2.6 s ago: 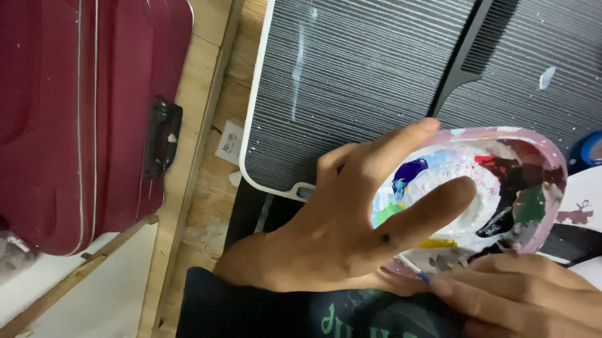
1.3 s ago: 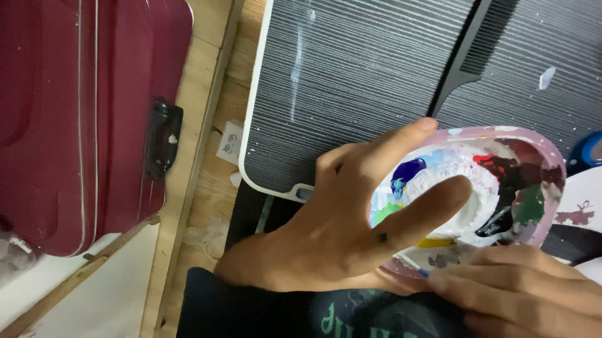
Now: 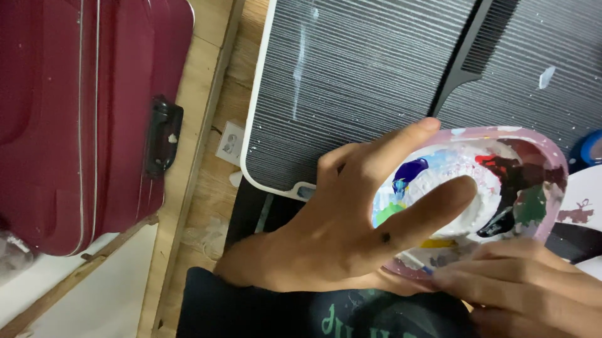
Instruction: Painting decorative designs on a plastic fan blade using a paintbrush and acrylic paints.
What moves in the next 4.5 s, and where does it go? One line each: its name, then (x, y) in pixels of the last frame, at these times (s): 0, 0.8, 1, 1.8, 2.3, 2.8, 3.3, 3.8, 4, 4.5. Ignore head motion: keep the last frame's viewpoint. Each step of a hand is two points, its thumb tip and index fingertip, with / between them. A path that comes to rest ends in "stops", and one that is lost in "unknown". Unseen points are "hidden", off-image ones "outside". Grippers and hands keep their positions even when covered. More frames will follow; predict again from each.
left hand: (451, 309)/(456, 200) (447, 284)/(456, 203) (453, 292)/(454, 202) (450, 293)/(453, 202) (454, 306)/(454, 202) (450, 306)/(453, 206) (451, 297)/(452, 203) (450, 299)/(454, 207) (446, 279)/(453, 207) (451, 302)/(450, 202)
right hand: (473, 337)/(472, 329) (467, 333)/(447, 307) (474, 337)/(453, 318) (470, 336)/(454, 318) (474, 328)/(449, 301) outside/(459, 325) outside/(458, 331) outside/(458, 328) (470, 335)/(455, 320) outside/(458, 325)

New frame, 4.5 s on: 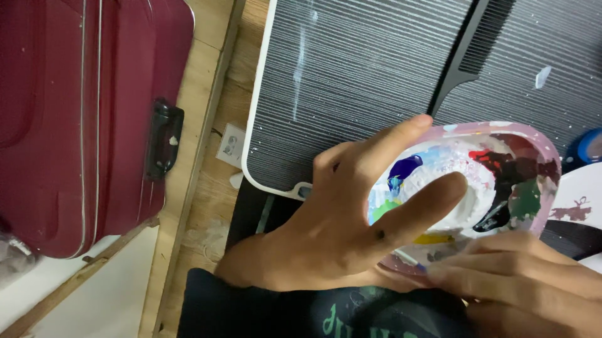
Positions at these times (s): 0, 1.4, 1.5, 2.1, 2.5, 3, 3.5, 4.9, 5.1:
thin blue-handled paintbrush: (421, 269) (423, 266) (416, 256) (429, 262) (428, 267) (435, 258) (423, 256) (407, 262) (411, 269)
left hand: (450, 295)/(447, 194) (445, 276)/(449, 199) (433, 245)/(450, 202) (445, 265)/(452, 196) (453, 296)/(450, 197) (455, 292)/(457, 198) (455, 271)/(457, 195) (441, 251)/(448, 192) (448, 287)/(451, 194)
right hand: (475, 334)/(457, 319) (470, 331)/(459, 307) (468, 327)/(461, 311) (468, 325)/(467, 313) (471, 332)/(474, 320) (468, 325)/(472, 303) (474, 306)/(466, 294) (452, 323)/(422, 264) (453, 330)/(439, 320)

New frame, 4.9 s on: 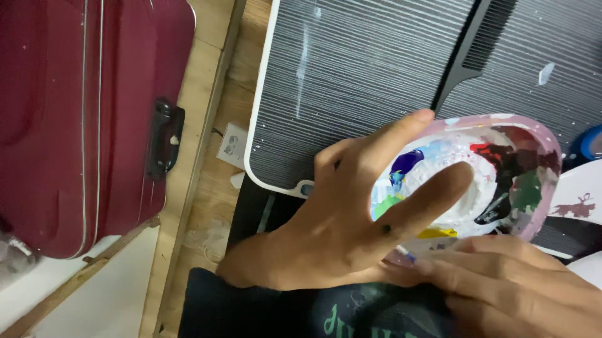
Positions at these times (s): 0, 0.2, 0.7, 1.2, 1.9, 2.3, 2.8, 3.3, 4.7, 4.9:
pink-rimmed paint palette dish: (466, 190) (470, 194) (468, 190) (464, 187) (469, 189) (463, 184) (461, 183) (465, 180) (356, 146) (402, 134)
thin blue-handled paintbrush: (412, 259) (416, 266) (424, 261) (419, 249) (428, 254) (435, 247) (417, 240) (427, 256) (559, 269) (581, 271)
left hand: (448, 249)/(459, 187) (455, 284)/(462, 189) (453, 266)/(462, 184) (445, 231)/(460, 184) (464, 284)/(462, 181) (462, 276)/(455, 175) (429, 202)/(457, 174) (458, 292)/(459, 172) (385, 217)/(267, 107) (403, 218)/(332, 111)
right hand: (459, 320)/(428, 261) (460, 328)/(445, 318) (467, 326)/(451, 293) (461, 320)/(449, 280) (471, 303)/(451, 276) (459, 312)/(465, 293) (460, 282)/(454, 279) (473, 292)/(447, 277) unknown

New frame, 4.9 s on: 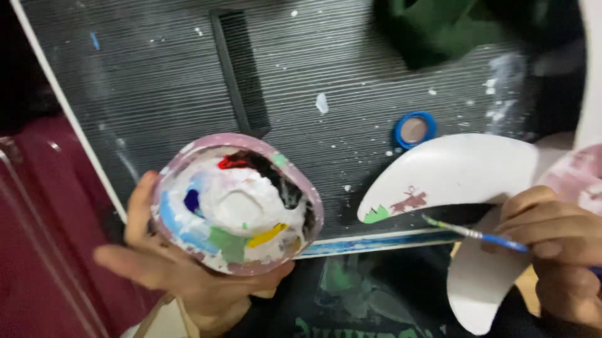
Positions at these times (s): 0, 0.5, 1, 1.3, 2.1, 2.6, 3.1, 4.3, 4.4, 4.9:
pink-rimmed paint palette dish: (237, 204) (256, 201) (247, 203) stops
thin blue-handled paintbrush: (499, 241) (456, 247) (438, 251) (444, 249) (437, 255) (433, 253) (430, 250) (434, 250) (427, 248) (424, 250)
left hand: (288, 266)/(100, 257) (303, 238)/(127, 248) (302, 239)/(112, 256) (306, 246)/(111, 253) (308, 251)/(117, 252) (307, 257)/(120, 249) (304, 262)/(144, 214) (304, 255)/(121, 250) (303, 253)/(121, 250) (302, 257)/(120, 246)
right hand: (588, 275)/(544, 256) (524, 270)/(491, 270) (495, 279)/(469, 278) (507, 276)/(481, 275) (493, 276)/(472, 280) (485, 275)/(460, 279) (480, 266)/(455, 272) (479, 276)/(454, 277) (473, 272)/(449, 276) (473, 272)/(444, 273)

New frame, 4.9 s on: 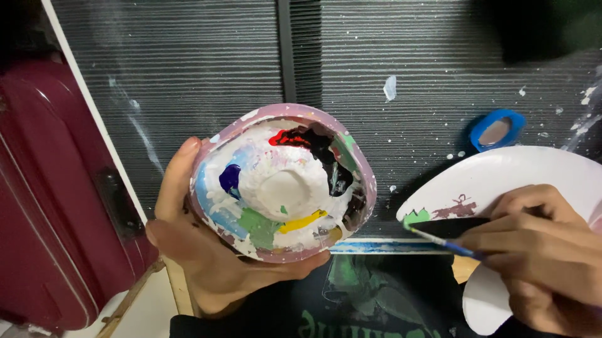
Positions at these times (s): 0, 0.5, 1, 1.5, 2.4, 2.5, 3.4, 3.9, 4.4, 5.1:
thin blue-handled paintbrush: (461, 250) (460, 253) (469, 249) (473, 248) (481, 245) (481, 244) (474, 247) (473, 245) (474, 246) (479, 244)
left hand: (328, 248)/(149, 226) (328, 244)/(145, 232) (328, 240)/(148, 230) (328, 242)/(146, 230) (327, 246)/(146, 231) (327, 246)/(146, 231) (333, 241)/(151, 233) (331, 243)/(150, 228) (335, 245)/(155, 212) (337, 241)/(156, 223)
right hand: (526, 279)/(477, 276) (525, 284)/(480, 277) (531, 281)/(493, 279) (534, 277)/(498, 274) (546, 274)/(506, 271) (542, 274)/(501, 268) (537, 284)/(498, 277) (541, 281)/(500, 274) (547, 282)/(498, 273) (542, 269)/(504, 274)

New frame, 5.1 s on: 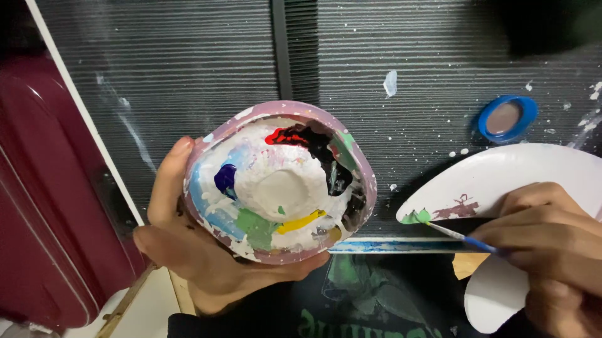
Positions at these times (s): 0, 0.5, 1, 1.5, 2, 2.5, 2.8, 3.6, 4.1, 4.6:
thin blue-handled paintbrush: (481, 245) (485, 246) (492, 251) (482, 244) (480, 248) (501, 252) (498, 241) (491, 236) (490, 246) (500, 245)
left hand: (335, 243)/(140, 233) (337, 228)/(141, 245) (336, 236)/(137, 246) (335, 245)/(137, 232) (335, 239)/(140, 248) (335, 239)/(140, 246) (330, 247)/(134, 236) (337, 237)/(142, 248) (335, 241)/(137, 244) (341, 243)/(159, 210)
right hand: (547, 272)/(506, 276) (550, 267)/(516, 272) (566, 269)/(523, 275) (543, 273)/(504, 274) (544, 278)/(499, 272) (559, 250)/(539, 271) (555, 256)/(526, 266) (555, 271)/(501, 250) (559, 284)/(511, 269) (569, 263)/(521, 277)

